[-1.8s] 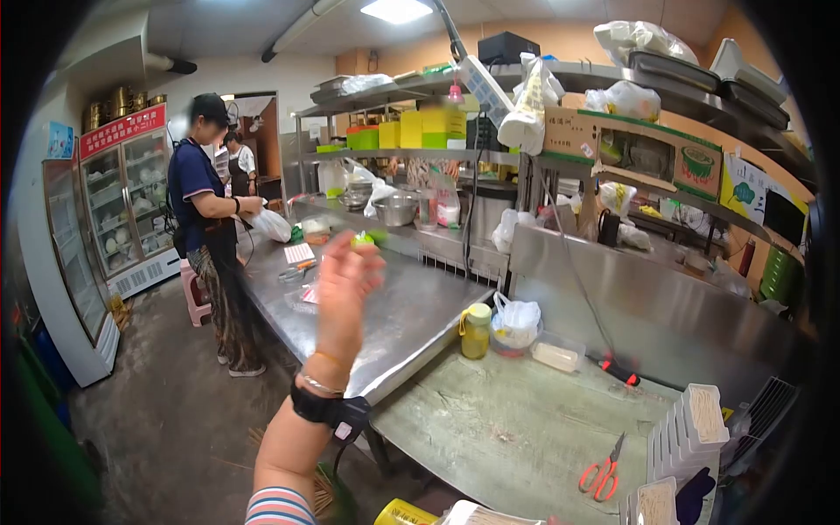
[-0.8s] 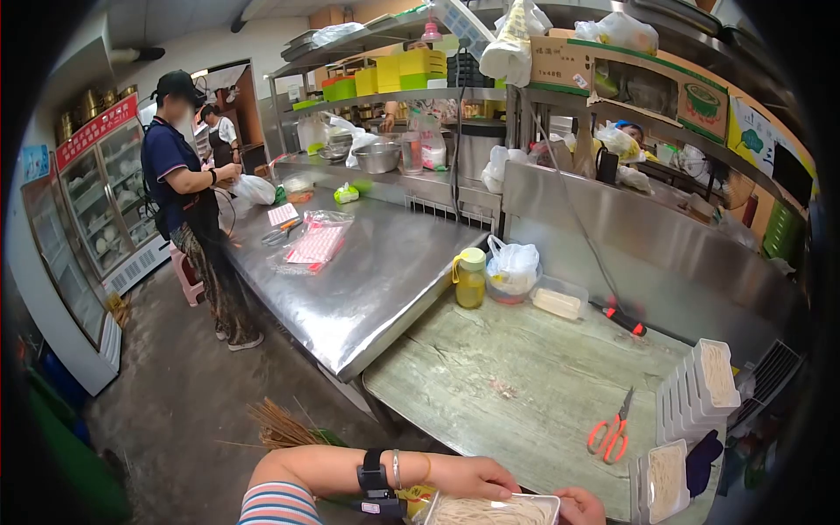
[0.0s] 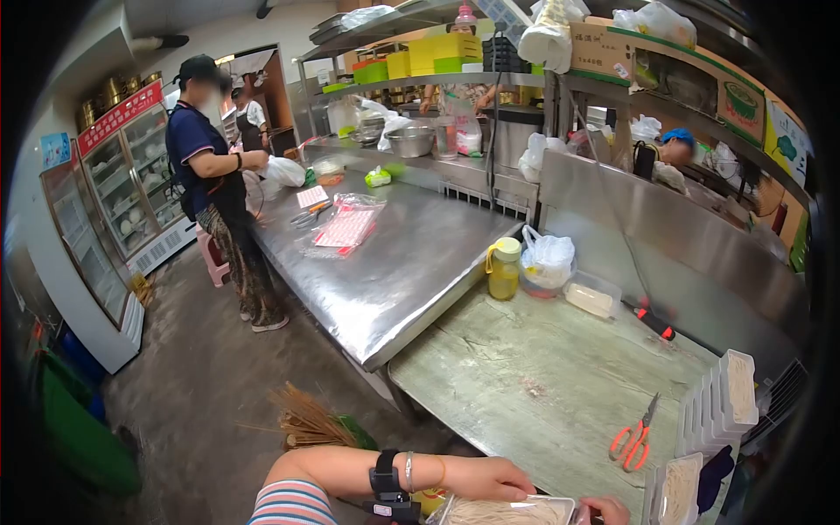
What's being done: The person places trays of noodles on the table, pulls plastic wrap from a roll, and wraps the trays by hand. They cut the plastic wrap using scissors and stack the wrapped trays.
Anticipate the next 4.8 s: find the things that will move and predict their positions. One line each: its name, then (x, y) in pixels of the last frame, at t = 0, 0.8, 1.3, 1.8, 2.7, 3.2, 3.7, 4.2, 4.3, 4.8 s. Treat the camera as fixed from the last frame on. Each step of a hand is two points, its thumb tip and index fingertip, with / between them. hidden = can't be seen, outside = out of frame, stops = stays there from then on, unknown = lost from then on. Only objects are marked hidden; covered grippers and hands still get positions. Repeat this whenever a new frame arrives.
white tray of noodles: (507, 513) (515, 503) (514, 515) outside outside stops

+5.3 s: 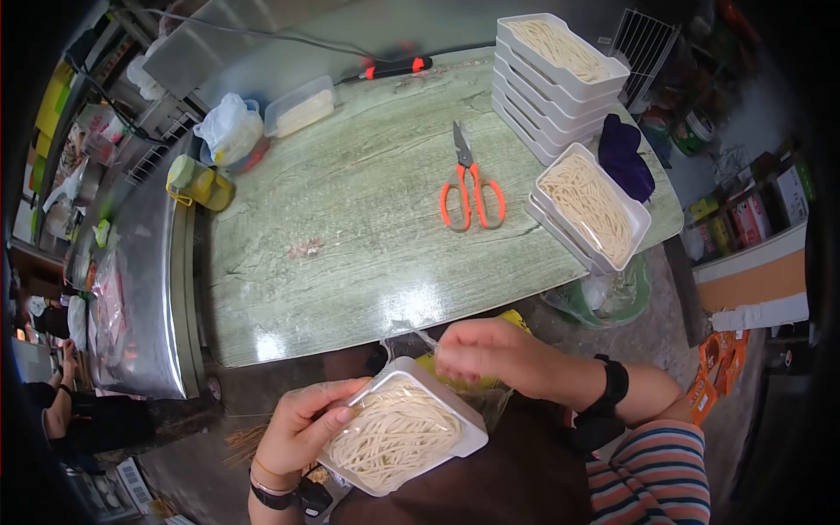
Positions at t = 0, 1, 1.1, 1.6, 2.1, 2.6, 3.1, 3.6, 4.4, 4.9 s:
white tray of noodles: (399, 429) (402, 432) (402, 430) (401, 428) (406, 427) (408, 429) (399, 403) (358, 411) (408, 416) (403, 408)
left hand: (354, 412)/(363, 384) (362, 408)/(375, 383) (362, 408)/(375, 382) (361, 406)/(374, 382) (365, 406)/(378, 381) (364, 409)/(377, 383) (413, 396)/(449, 339) (413, 401)/(442, 357) (285, 356)/(298, 333) (313, 407)/(295, 398)
right hand: (444, 344)/(446, 367) (462, 339)/(461, 345) (461, 335)/(461, 340) (456, 328)/(464, 334) (443, 321)/(449, 334) (405, 341)/(416, 345) (400, 354)/(391, 355) (445, 327)/(439, 328) (411, 362)/(404, 359) (410, 349)/(407, 347)

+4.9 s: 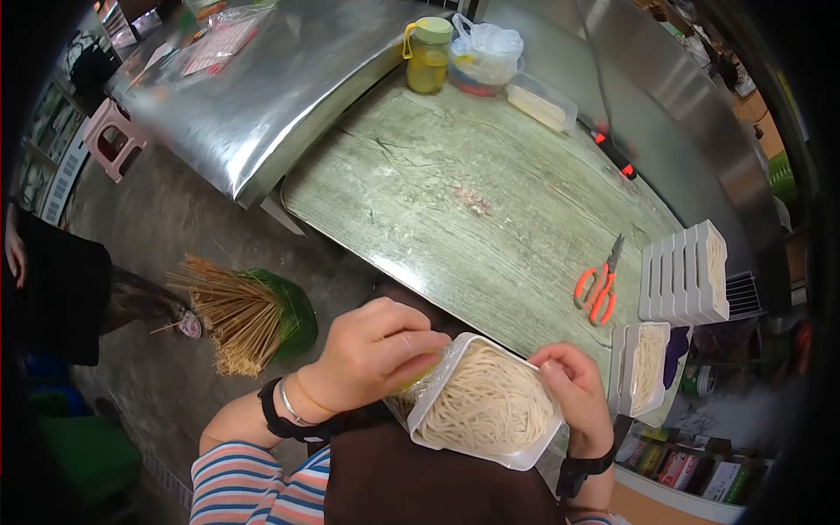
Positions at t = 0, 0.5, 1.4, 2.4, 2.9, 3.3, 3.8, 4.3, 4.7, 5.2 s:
white tray of noodles: (486, 403) (487, 406) (489, 403) (477, 392) (475, 407) (469, 402) (477, 405) (467, 393) (513, 349) (543, 304)
orange-handled scissors: (602, 282) (602, 282) (602, 282) (602, 282) (602, 282) (602, 282) (602, 282) (599, 279) (601, 299) (603, 436)
left hand: (428, 350)/(440, 333) (425, 314)/(436, 328) (408, 292)/(414, 307) (405, 328)/(425, 296) (440, 358)/(469, 325) (448, 366)/(465, 326) (432, 357)/(446, 323) (425, 337)/(445, 313) (458, 269)/(481, 256) (488, 207)/(516, 204)
right hand: (545, 366)/(533, 361) (545, 375)/(536, 368) (549, 378)/(540, 368) (531, 362)/(525, 357) (531, 372)/(527, 367) (523, 373)/(520, 366) (517, 370)/(515, 362) (595, 301)/(611, 288) (614, 334)/(612, 301) (595, 467)/(627, 427)

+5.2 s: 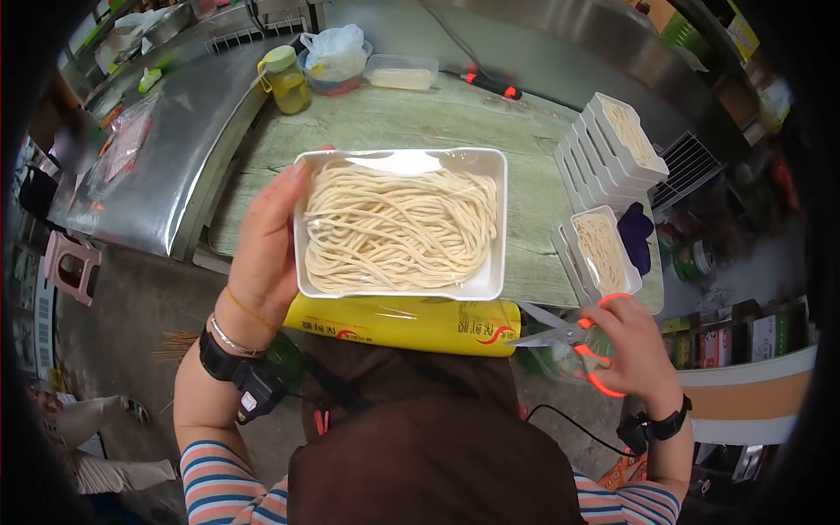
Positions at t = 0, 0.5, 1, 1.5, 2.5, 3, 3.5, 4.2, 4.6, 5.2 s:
white tray of noodles: (400, 223) (398, 211) (377, 170) (322, 165) (362, 356) (380, 365) (352, 276) (410, 295) (441, 250) (474, 233)
orange-handled scissors: (571, 336) (464, 326) (332, 320) (437, 248) (430, 221) stops
left hand: (301, 167)/(338, 156) (302, 154)/(336, 151) (275, 118)/(320, 115) (231, 147)/(274, 138) (299, 286)/(314, 279) (321, 289)/(336, 286) (279, 238)/(290, 225) (347, 247)/(361, 238) (342, 245)/(365, 219) (370, 286)/(369, 273)
right hand: (577, 371)/(589, 315) (478, 358)/(480, 307) (323, 331)/(324, 281) (443, 237)/(441, 226) (455, 301)/(455, 296) (428, 326)/(426, 321) (484, 244)/(454, 241) (455, 243)/(454, 255) (492, 211)/(478, 230) (521, 188)/(503, 208)

